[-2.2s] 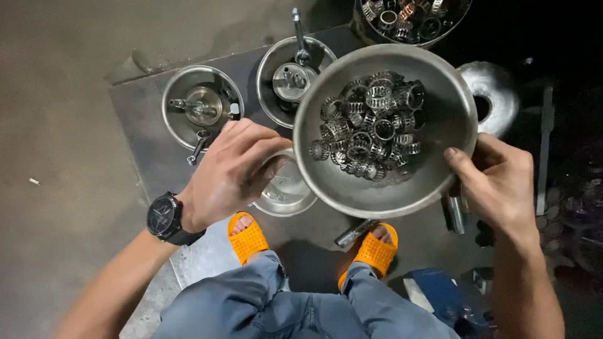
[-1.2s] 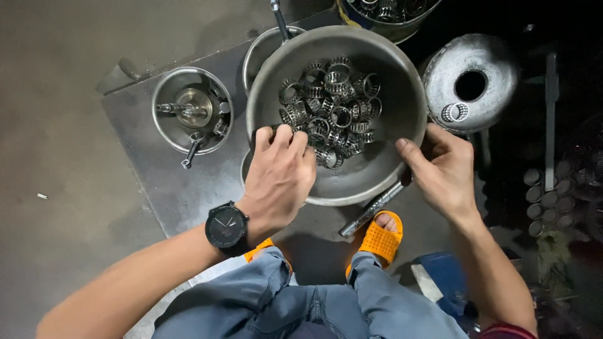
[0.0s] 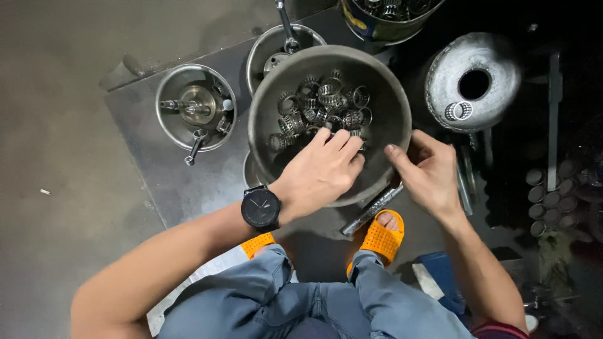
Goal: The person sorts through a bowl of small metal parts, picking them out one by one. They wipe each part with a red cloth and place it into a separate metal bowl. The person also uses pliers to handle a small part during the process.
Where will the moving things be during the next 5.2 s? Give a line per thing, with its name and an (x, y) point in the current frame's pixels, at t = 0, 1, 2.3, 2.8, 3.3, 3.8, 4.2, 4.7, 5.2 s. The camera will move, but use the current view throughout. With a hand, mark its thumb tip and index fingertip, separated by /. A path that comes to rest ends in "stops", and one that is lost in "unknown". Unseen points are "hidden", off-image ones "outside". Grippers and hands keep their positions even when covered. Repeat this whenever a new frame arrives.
left hand: (350, 161)/(350, 160) (337, 164)/(351, 111) (337, 152)/(327, 150) (337, 158)/(343, 122) (337, 158)/(346, 122) (334, 155)/(322, 118) (323, 106)/(334, 95) (315, 115)/(317, 107) (310, 100)/(309, 87)
right hand: (392, 142)/(396, 156) (395, 146)/(398, 162) (390, 140)/(390, 153) (389, 141)/(394, 152) (384, 140)/(391, 154) (384, 143)/(390, 155) (376, 147)/(383, 160) (379, 152)/(381, 162) (377, 153)/(379, 156)

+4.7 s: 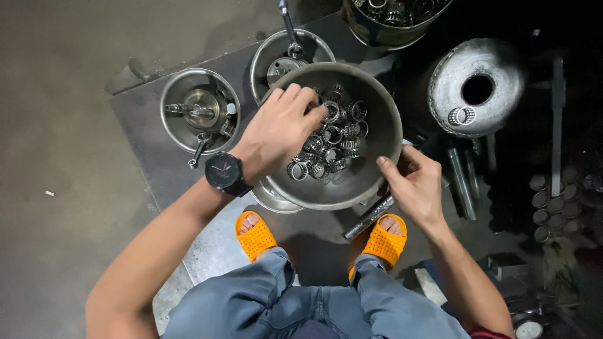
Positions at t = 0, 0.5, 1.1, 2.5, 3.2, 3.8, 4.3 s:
left hand: (318, 119)/(321, 112) (314, 105)/(313, 91) (331, 120)/(346, 114) (296, 120)/(294, 120) (298, 136)/(298, 139) (316, 154)/(333, 123) (297, 124)/(296, 88)

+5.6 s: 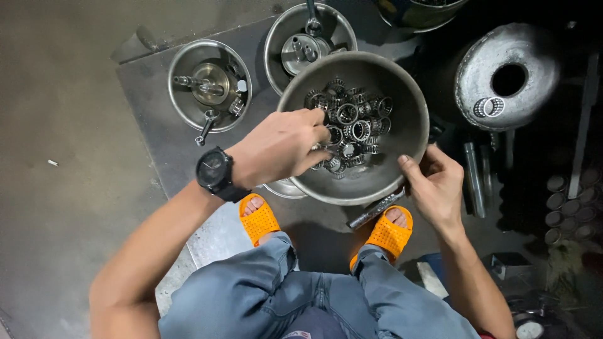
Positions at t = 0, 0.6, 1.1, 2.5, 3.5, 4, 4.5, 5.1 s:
large metal bowl of bearing cages: (352, 127) (354, 126) (359, 125) (363, 127) outside hidden hidden outside
small metal bearing cage: hidden hidden hidden (337, 138) (310, 129) (315, 128) (316, 117) (301, 132)
left hand: (325, 155)/(318, 143) (333, 141)/(330, 136) (303, 129)/(303, 136) (342, 156)/(360, 110) (311, 150)/(314, 138) (322, 141)/(320, 137) (317, 131)/(318, 126) (304, 146)/(305, 142)
right hand: (403, 152)/(404, 159) (404, 154)/(406, 163) (406, 149)/(408, 159) (408, 157)/(406, 151) outside unknown

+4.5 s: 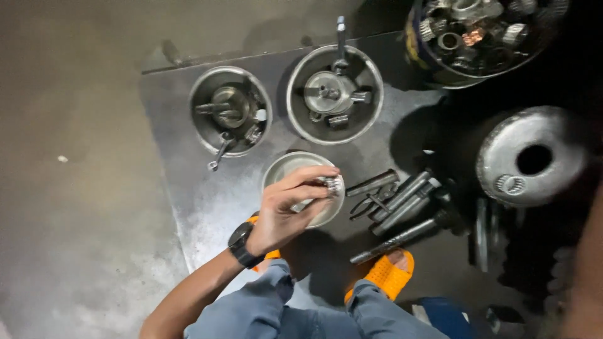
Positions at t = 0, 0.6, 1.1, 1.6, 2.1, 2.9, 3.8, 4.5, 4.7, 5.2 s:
printed tin can of bearing cages: (481, 36) (481, 36) (481, 36) (481, 36) (481, 36) (472, 14) outside outside stops
small metal bearing cage: (333, 186) (314, 191) (216, 218) (197, 207) (177, 210) (201, 265) (258, 261) (263, 252) (259, 255) (260, 259)
left hand: (332, 199)/(334, 197) (315, 205)/(318, 202) (211, 224)/(222, 218) (193, 218)/(197, 212) (176, 220)/(174, 219) (189, 274)/(201, 251) (257, 279)/(255, 276) (259, 268)/(258, 263) (255, 271)/(253, 264) (259, 270)/(258, 274)

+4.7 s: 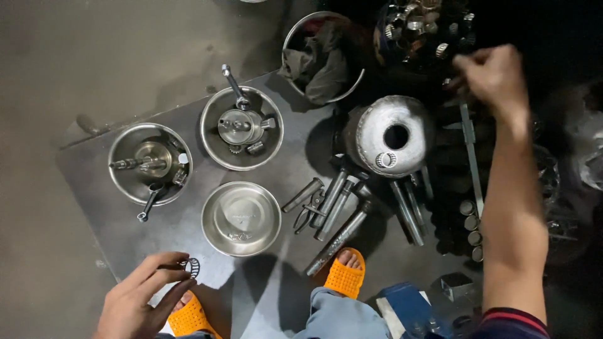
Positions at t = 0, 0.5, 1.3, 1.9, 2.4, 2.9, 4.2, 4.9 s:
red cloth: (316, 26) (316, 26) outside (244, 279) (252, 264) (260, 255) (238, 264) (271, 246)
small metal bearing cage: (190, 267) (189, 269) (132, 259) (157, 246) (214, 285) (226, 329) (222, 272) (218, 301)
left hand: (189, 283)/(186, 277) (190, 279)/(189, 283) (136, 285)/(132, 275) (158, 261)/(162, 256) (206, 289)/(206, 294) (215, 325)/(219, 331) (222, 279)/(222, 283) (212, 305)/(213, 310)
right hand: (454, 58)/(457, 66) (366, 21)/(362, 28) outside (351, 263)/(343, 259) (247, 277)/(254, 266) (279, 244)/(266, 240) (232, 258)/(234, 255) (256, 276)/(267, 281)

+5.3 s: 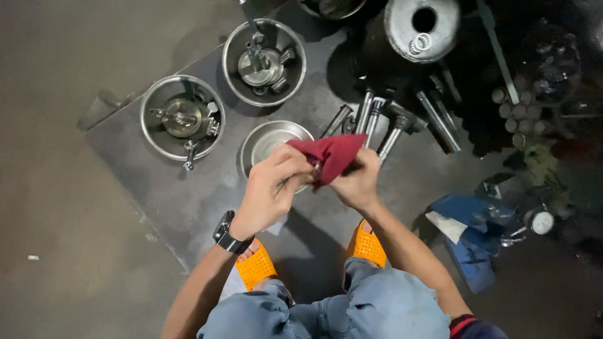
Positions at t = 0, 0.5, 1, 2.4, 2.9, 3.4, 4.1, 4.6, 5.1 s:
small metal bearing cage: (316, 168) (323, 174) (251, 128) (250, 187) (258, 189) (266, 189) (271, 189) (277, 195) (257, 185)
left hand: (309, 166)/(312, 175) (315, 174)/(316, 177) (260, 142)/(263, 144) (247, 187)/(250, 185) (259, 195)/(261, 189) (267, 196)/(268, 190) (271, 196)/(269, 189) (280, 198)/(271, 190) (252, 188)/(251, 182)
right hand: (306, 164)/(322, 164) (304, 174)/(311, 154) (313, 170)/(330, 148) (285, 183)/(287, 177) (286, 182)/(289, 175) (270, 193)/(270, 185) (288, 168)/(283, 177) (278, 175)/(273, 186) (277, 179)/(276, 176)

